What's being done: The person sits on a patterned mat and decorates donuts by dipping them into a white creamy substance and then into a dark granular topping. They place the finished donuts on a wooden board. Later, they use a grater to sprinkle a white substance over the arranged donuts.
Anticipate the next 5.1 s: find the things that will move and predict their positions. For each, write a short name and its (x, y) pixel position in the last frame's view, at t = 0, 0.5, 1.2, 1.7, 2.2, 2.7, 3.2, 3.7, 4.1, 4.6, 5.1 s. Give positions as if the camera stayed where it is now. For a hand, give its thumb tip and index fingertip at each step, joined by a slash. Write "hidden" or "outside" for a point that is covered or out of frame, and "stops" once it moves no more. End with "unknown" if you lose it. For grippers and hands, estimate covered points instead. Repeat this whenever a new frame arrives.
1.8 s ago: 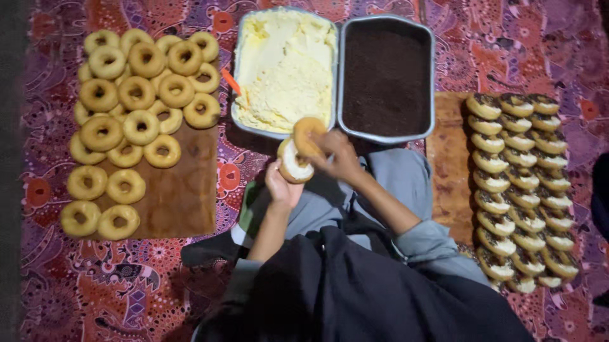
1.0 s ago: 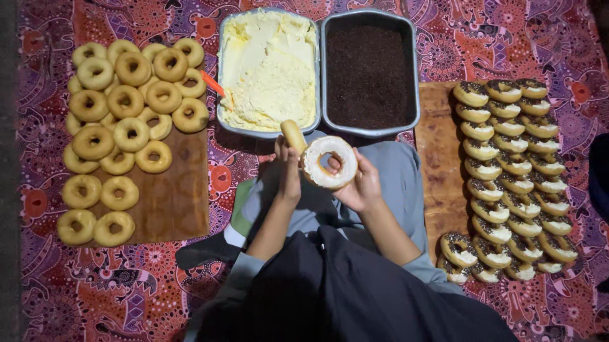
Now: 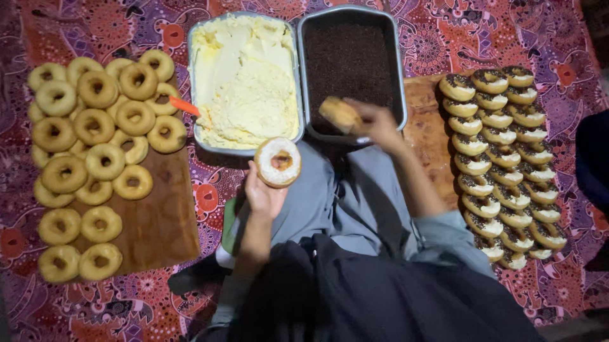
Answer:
ring donut: (340, 114) (355, 94) (456, 220) (450, 231) stops
ring donut: (278, 162) (315, 176) (314, 170) (341, 195) (351, 99) (441, 183) (446, 209) stops
ring donut: (100, 261) (100, 261) (100, 261) (100, 261) (100, 261) (100, 261) (100, 261) (100, 261) (100, 261) (92, 249) (76, 256)
ring donut: (59, 263) (59, 263) (59, 263) (59, 263) (59, 263) (59, 263) (59, 263) (59, 263) (59, 263) (59, 263) (37, 266)
left hand: (252, 163)/(276, 149) (291, 167)/(317, 161) (297, 163)/(317, 157) (324, 172)/(345, 178) (294, 164)/(314, 162) (293, 163)/(317, 162) (294, 165)/(317, 163) (294, 166)/(317, 164) (210, 205)/(223, 197) (85, 255)/(72, 267) (89, 250)/(64, 257)
right hand: (351, 133)/(345, 111) (360, 109)/(360, 95) (471, 232)/(476, 227) (371, 176)/(358, 174) (356, 107)/(355, 97) (457, 189)/(455, 182) (462, 231)/(489, 219) (443, 225)/(485, 208) (434, 211)/(477, 200) (425, 175)/(445, 170) (315, 166)/(325, 148)

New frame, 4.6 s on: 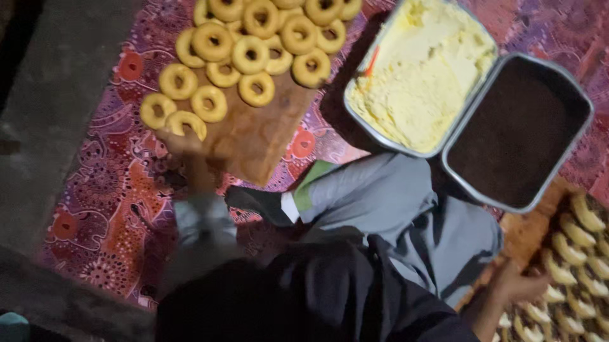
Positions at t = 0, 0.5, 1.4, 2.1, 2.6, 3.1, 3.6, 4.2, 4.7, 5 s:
ring donut: (186, 126) (178, 125) (359, 134) (411, 112) (370, 125) (405, 140) (408, 151) (484, 147) (495, 198) (503, 257)
ring donut: (158, 111) (162, 120) (337, 147) (349, 147) (348, 150) (363, 162) (373, 162) (393, 184) (396, 192) (393, 185)
left hand: (180, 128)/(166, 131) (190, 128)/(172, 121) (322, 137)/(339, 135) (323, 138)/(345, 132) (329, 137)/(350, 132) (346, 146)/(365, 139) (355, 148)/(373, 140) (371, 164)/(392, 165) (375, 174)/(395, 176) (370, 165)/(389, 168)
right hand: (518, 259)/(544, 268) (421, 183)/(442, 173) (361, 153)/(360, 139) (387, 129)/(391, 111) (371, 144)/(379, 115) (382, 162)/(398, 131) (402, 168)/(415, 143) (486, 154)/(491, 139) (520, 213)/(513, 200) (517, 274)/(524, 269)

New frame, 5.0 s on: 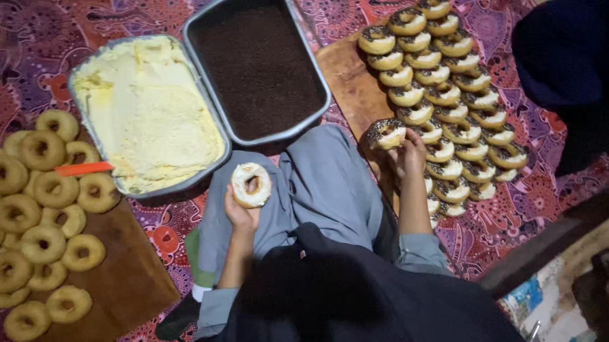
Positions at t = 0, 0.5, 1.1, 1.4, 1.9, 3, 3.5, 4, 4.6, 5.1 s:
ring donut: (386, 134) (400, 151) stops
ring donut: (251, 184) (287, 189) (283, 98) (320, 113) (390, 119) hidden (384, 137) stops
ring donut: (83, 253) (83, 253) (83, 253) (83, 253) (83, 253) (79, 241) (20, 227) (155, 208) (159, 170) (176, 143)
pale ring donut: (43, 244) (43, 244) (43, 244) (43, 244) (43, 244) (43, 244) (16, 233) (153, 232) (176, 207) (171, 210)
left hand: (227, 186)/(244, 171) (267, 174)/(273, 168) (248, 178)/(265, 168) (247, 179)/(261, 170) (244, 176)/(263, 166) (81, 240)/(84, 261) (41, 217)/(29, 238) (160, 222)/(158, 213) (164, 206)/(177, 190) (161, 210)/(174, 186)
right hand: (401, 138)/(401, 129) (340, 155)/(327, 153) (278, 108)/(278, 99) (339, 105)/(325, 100) (409, 119)/(406, 109) (353, 120)/(351, 111) (263, 138)/(259, 128) (182, 212)/(176, 190) (192, 178)/(176, 166) (198, 159)/(180, 147)

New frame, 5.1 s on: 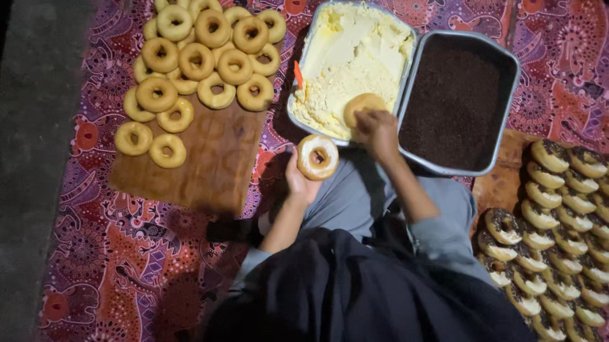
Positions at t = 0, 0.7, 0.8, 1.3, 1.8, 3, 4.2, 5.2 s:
ring donut: (364, 111) (391, 131) (361, 154) (449, 139) (504, 195) (491, 198) stops
pale ring donut: (317, 157) (348, 162) (348, 166) (385, 182) (381, 177) (469, 135) (485, 186) (485, 186)
ring donut: (167, 151) (167, 151) (167, 151) (167, 151) (167, 151) (167, 151) (167, 151) (319, 145)
ring donut: (133, 139) (133, 139) (133, 139) (133, 139) (133, 139) (133, 139) (133, 139) (272, 161)
left hand: (293, 149)/(313, 139) (322, 145)/(343, 139) (328, 145)/(348, 140) (355, 171)/(373, 171) (343, 164)/(363, 165) (364, 163)/(381, 166) (143, 150)/(144, 159) (271, 160)/(268, 151)
right hand: (354, 132)/(351, 115) (369, 161)/(374, 139) (370, 177)/(371, 150) (445, 156)/(445, 141) (510, 212)/(519, 201) (449, 145)/(447, 136) (503, 210)/(510, 212) (305, 149)/(312, 134)

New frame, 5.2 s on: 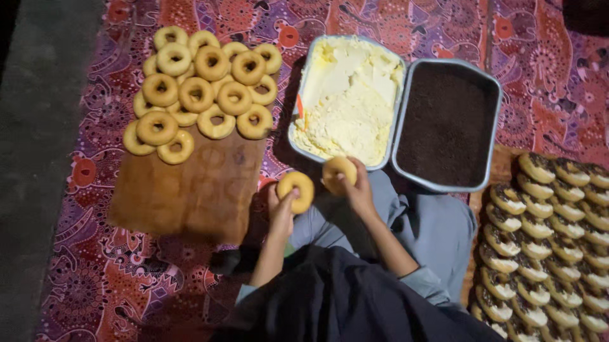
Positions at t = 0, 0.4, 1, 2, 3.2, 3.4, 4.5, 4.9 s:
ring donut: (339, 174) (348, 135) (307, 174) (339, 191) (442, 156) (434, 165) (513, 191) (513, 191)
ring donut: (295, 192) (304, 186) (299, 186) (321, 193) (360, 201) (375, 214) (396, 224) (461, 170)
left hand: (296, 192)/(291, 182) (283, 179)/(301, 175) (283, 176)/(299, 169) (306, 186)/(321, 172) (330, 191)/(352, 185) (348, 201)/(368, 199) (377, 204)/(391, 209) (385, 195)/(398, 207)
right hand: (331, 180)/(336, 165) (340, 155)/(340, 142) (326, 177)/(322, 164) (350, 215)/(354, 189) (436, 161)/(435, 147) (437, 174)/(438, 163) (473, 210)/(457, 209) (456, 180)/(449, 170)

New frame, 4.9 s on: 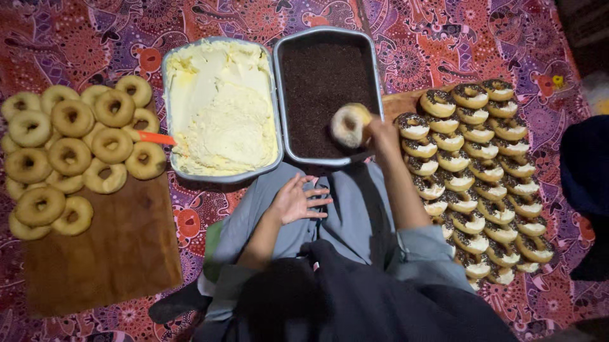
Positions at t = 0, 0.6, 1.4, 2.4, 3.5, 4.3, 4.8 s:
ring donut: (351, 125) (357, 137) (413, 101) (412, 114) stops
left hand: (297, 174)/(314, 180) (293, 173)/(310, 179) (294, 174)/(314, 176) (339, 185)/(335, 185) outside outside outside
right hand: (359, 133)/(352, 126) (373, 128)/(362, 124) (421, 109)/(428, 103) (360, 234)/(393, 224) (382, 214)/(397, 208) (479, 120)/(471, 121) (509, 97)/(492, 95)

